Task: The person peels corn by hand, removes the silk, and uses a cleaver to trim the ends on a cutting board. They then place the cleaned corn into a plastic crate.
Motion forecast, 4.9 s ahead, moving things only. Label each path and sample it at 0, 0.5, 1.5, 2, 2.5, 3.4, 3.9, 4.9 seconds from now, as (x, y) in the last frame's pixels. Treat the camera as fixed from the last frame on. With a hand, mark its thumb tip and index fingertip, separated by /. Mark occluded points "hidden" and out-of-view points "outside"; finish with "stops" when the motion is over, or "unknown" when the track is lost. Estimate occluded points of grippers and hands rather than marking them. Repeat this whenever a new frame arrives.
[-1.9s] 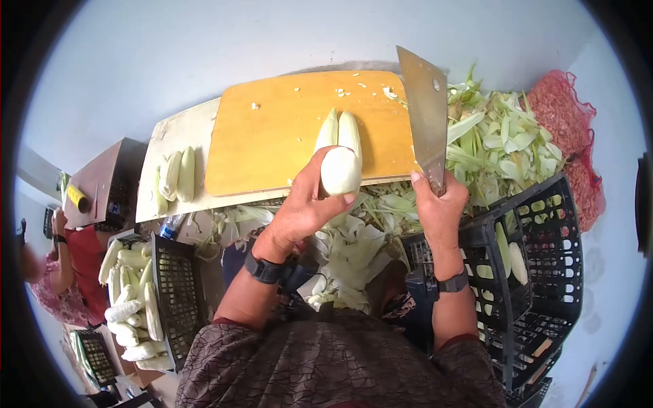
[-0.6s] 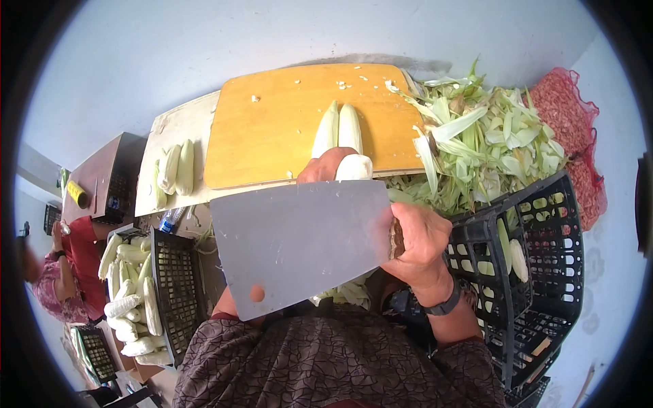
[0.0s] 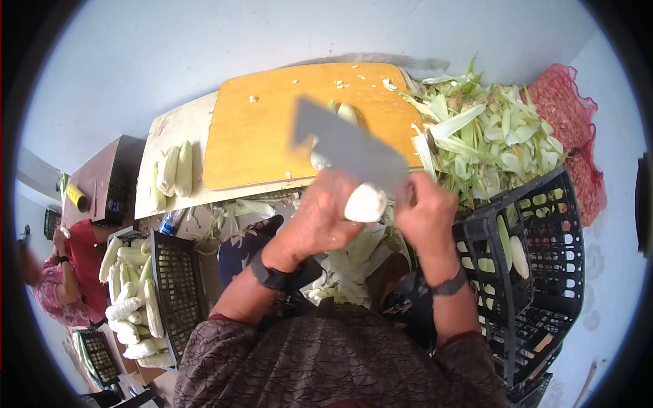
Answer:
pale ear of corn: (364, 206) (300, 161) (299, 149) (298, 155) (283, 173) (322, 184) (336, 187) (363, 215)
steel cleaver with black handle: (352, 151) (411, 132) (405, 134) (395, 137) stops
left hand: (367, 211)/(368, 177) (293, 135)/(297, 121) (236, 128)/(260, 124) (236, 135)/(259, 131) (223, 149)/(249, 139) (275, 190)/(304, 171) (310, 212)/(331, 182) (350, 212)/(370, 218)
right hand: (397, 188)/(411, 182) (398, 167)/(411, 177) (398, 163)/(409, 155) (374, 172)/(370, 156) (355, 211)/(340, 185) (387, 166)/(382, 145) (392, 165)/(381, 146) (388, 184)/(382, 180)

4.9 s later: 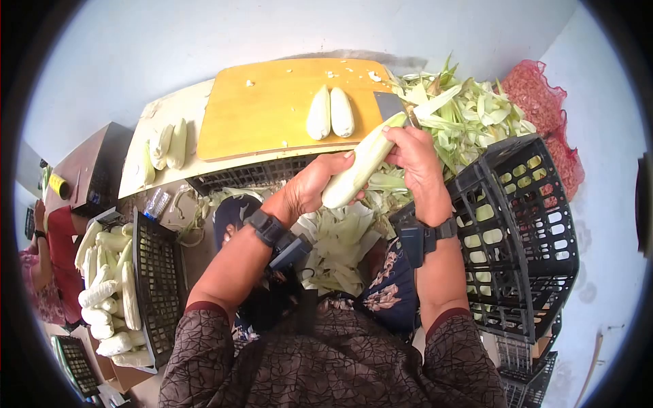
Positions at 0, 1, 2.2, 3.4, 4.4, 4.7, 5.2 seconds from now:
pale ear of corn: (364, 161) (360, 136) (349, 158) (354, 176) (381, 161) (395, 157) (399, 151)
left hand: (354, 152)/(370, 166) (353, 141)/(367, 146) (343, 125)/(341, 127) (351, 129)/(347, 137) (338, 158)/(336, 164) (336, 196)/(325, 198) (357, 254)/(345, 259)
right hand: (387, 129)/(379, 131) (368, 123)/(361, 120) (342, 154)/(342, 150) (347, 172)/(349, 172) (387, 144)/(382, 145) (409, 136)/(401, 138) (412, 130)/(407, 130)

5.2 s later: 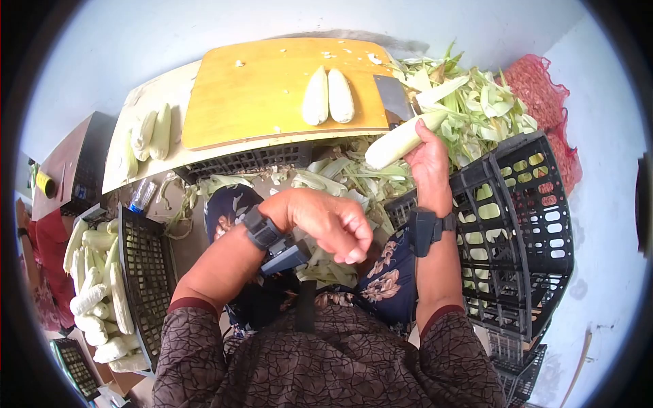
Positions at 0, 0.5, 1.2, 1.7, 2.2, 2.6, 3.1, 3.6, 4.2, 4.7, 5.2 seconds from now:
pale ear of corn: (403, 141) (386, 141) (370, 143) (366, 145) (372, 146) (374, 146) stops
left hand: (364, 259)/(349, 263) (367, 173)/(352, 175) (366, 183)/(357, 160) (360, 185)/(342, 155) (359, 182)/(342, 152) (362, 184)/(346, 150) (361, 184)/(345, 151) (368, 186)/(354, 161) (364, 186)/(349, 157) (370, 180)/(353, 161) (371, 176)/(361, 163)
right hand: (419, 120)/(412, 118) (395, 122)/(388, 122) (379, 140)/(369, 143) (383, 141)/(374, 142) (403, 127)/(395, 128) (406, 131)/(398, 131) (406, 138)/(400, 141) (413, 137)/(405, 140) (406, 133)/(401, 135) (409, 138)/(403, 139) (415, 139)/(409, 136)

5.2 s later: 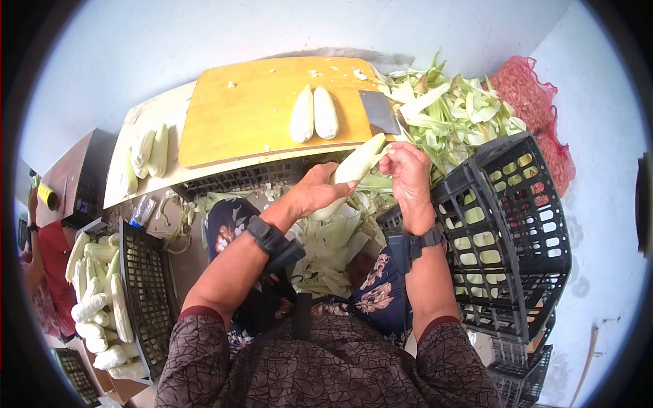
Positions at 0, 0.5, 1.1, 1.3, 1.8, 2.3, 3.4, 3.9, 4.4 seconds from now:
pale ear of corn: (358, 162) (337, 148) (271, 122) (266, 120) (298, 118) (309, 123) (307, 132) (317, 133) (325, 133)
narrow strip of corn husk: (379, 157) (370, 159) (364, 156) (355, 155) hidden hidden hidden hidden hidden
left hand: (353, 188)/(345, 177) (337, 152)/(344, 150) (263, 111)/(284, 111) (253, 111)/(274, 110) (300, 125)/(304, 117) (311, 134)/(314, 122) (302, 128)/(322, 129) (319, 137)/(322, 132) (330, 144)/(328, 135)
right hand: (394, 149)/(388, 147) (413, 159)/(404, 158) (433, 153)/(426, 149) (423, 148)/(417, 145) (352, 162)/(357, 149) (326, 184)/(319, 189) (335, 185)/(331, 174) (337, 186)/(329, 179) (340, 188)/(332, 183)

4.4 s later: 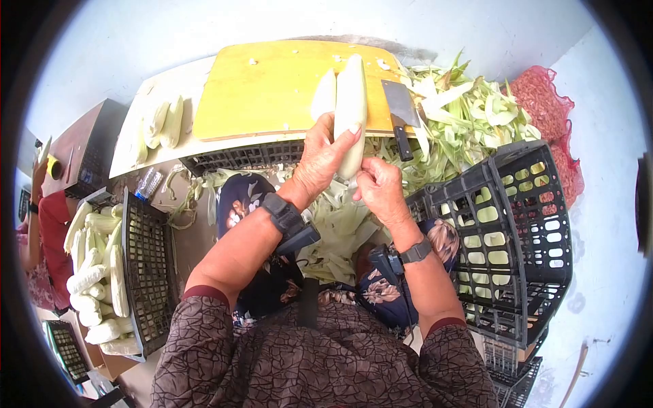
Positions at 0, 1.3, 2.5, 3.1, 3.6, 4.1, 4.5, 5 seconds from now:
pale ear of corn: (351, 116) (346, 121) (346, 129) (335, 128) (344, 133) (355, 131) (310, 108) (313, 113)
broad corn husk leaf: hidden hidden (366, 141) (366, 136) (373, 143) (388, 163) (406, 147) hidden
left hand: (357, 126)/(353, 118) (347, 124)/(354, 118) (359, 135)/(358, 121) (348, 126)/(348, 110) (356, 140)/(359, 119) (371, 158)/(369, 130) (317, 102)/(313, 89) (324, 107)/(323, 99)
right hand: (360, 173)/(352, 167) (362, 172)/(358, 173) (374, 167)/(367, 170) (384, 160)/(377, 165) (378, 151)/(367, 150) (393, 151)/(389, 142) (412, 149)/(410, 143) (385, 156)/(412, 131)

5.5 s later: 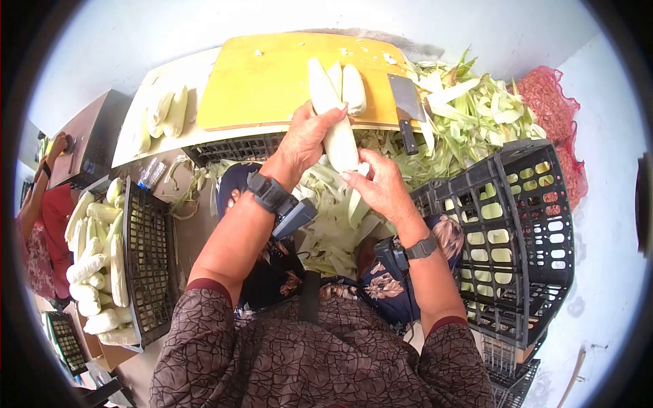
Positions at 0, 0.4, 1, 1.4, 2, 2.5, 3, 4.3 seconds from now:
pale ear of corn: (333, 115) (336, 119) (317, 102) (322, 105) (353, 108) (360, 167) (359, 156) (356, 165)
left hand: (344, 108)/(343, 103) (340, 109)/(348, 103) (308, 84)/(319, 83) (310, 87)/(328, 88) (289, 77)/(356, 87) (331, 183)/(360, 157) (359, 183)/(353, 154) (357, 187)/(360, 165)
right hand: (345, 176)/(350, 154) (348, 175)/(362, 176) (332, 199)/(337, 172) (352, 165)/(354, 144) (393, 146)/(387, 133) (405, 158)/(401, 129) (376, 163)/(379, 134) (434, 141)/(427, 138)

